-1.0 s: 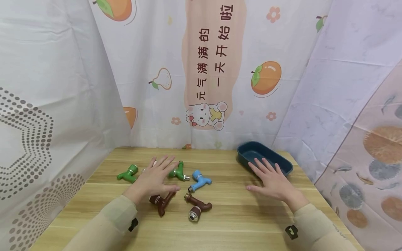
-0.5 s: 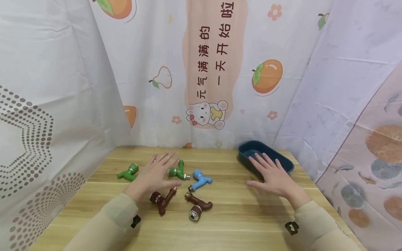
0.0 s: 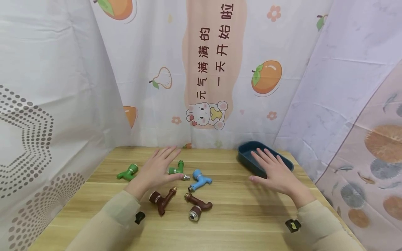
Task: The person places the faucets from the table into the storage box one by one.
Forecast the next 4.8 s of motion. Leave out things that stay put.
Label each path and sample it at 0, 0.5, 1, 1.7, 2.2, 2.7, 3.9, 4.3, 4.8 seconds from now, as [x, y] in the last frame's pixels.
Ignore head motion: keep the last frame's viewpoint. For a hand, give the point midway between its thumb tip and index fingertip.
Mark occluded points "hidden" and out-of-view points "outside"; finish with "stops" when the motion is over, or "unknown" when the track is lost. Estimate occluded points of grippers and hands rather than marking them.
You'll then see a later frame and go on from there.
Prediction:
left hand: [179, 163] [182, 158] [185, 154] [190, 153] [197, 153] [201, 153] [213, 150] [215, 151] [219, 155]
right hand: [250, 167] [253, 160] [259, 153] [274, 146] [284, 144] [291, 145] [294, 151] [293, 153] [293, 156]

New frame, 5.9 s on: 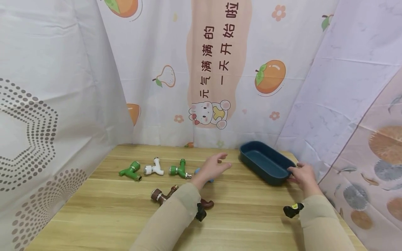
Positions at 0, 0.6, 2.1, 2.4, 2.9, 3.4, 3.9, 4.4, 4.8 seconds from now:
dark teal plastic storage box: [267, 163] [267, 163] [258, 164] [254, 164] [250, 166] [246, 167] [242, 169] [238, 171] [235, 172]
left hand: [229, 159] [230, 160] [223, 160] [222, 160] [219, 160] [216, 162] [212, 165] [207, 167] [204, 169]
right hand: [295, 167] [295, 168] [284, 168] [281, 169] [275, 171] [270, 172] [266, 174] [261, 176] [258, 178]

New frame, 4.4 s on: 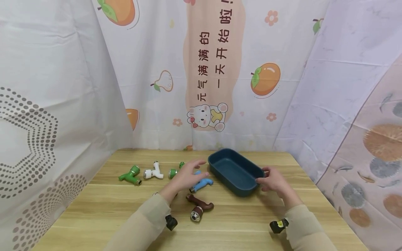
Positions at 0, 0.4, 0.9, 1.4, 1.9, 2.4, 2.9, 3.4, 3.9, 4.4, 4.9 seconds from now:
left hand: [206, 169] [203, 170] [200, 173] [196, 175] [198, 174] [206, 171] [210, 171] [203, 167] [184, 158] [161, 153] [140, 151]

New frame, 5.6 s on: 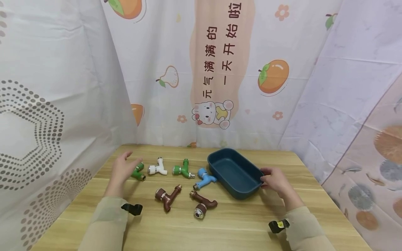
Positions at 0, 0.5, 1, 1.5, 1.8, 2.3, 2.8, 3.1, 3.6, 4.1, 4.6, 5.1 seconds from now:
green plastic faucet: [137, 172] [137, 172] [137, 172] [139, 172] [139, 172] [139, 172] [140, 172] [140, 172] [136, 165] [152, 151] [171, 142] [180, 140]
left hand: [132, 155] [132, 159] [131, 163] [130, 167] [131, 168] [132, 169] [133, 169] [133, 168] [132, 161] [147, 145] [168, 136] [177, 134]

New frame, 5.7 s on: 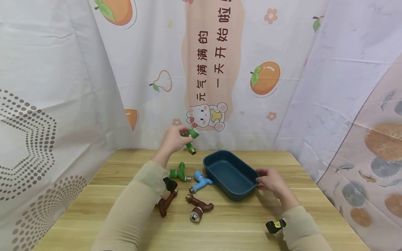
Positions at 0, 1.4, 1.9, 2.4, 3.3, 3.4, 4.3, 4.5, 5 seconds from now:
green plastic faucet: [190, 140] [222, 154] [229, 160] [232, 166] [236, 178] [237, 179] [233, 181] stops
left hand: [190, 135] [223, 148] [230, 156] [232, 162] [237, 174] [237, 175] [236, 168] [234, 165] [228, 155]

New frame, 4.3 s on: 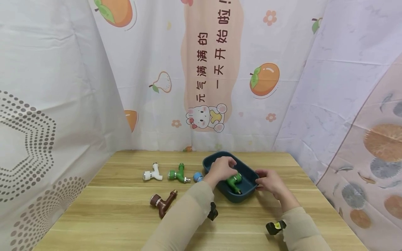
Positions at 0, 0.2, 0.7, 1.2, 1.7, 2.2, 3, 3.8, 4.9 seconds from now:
left hand: [236, 169] [234, 166] [228, 156] [215, 150] [200, 146] [179, 144] [156, 152] [148, 164] [149, 177]

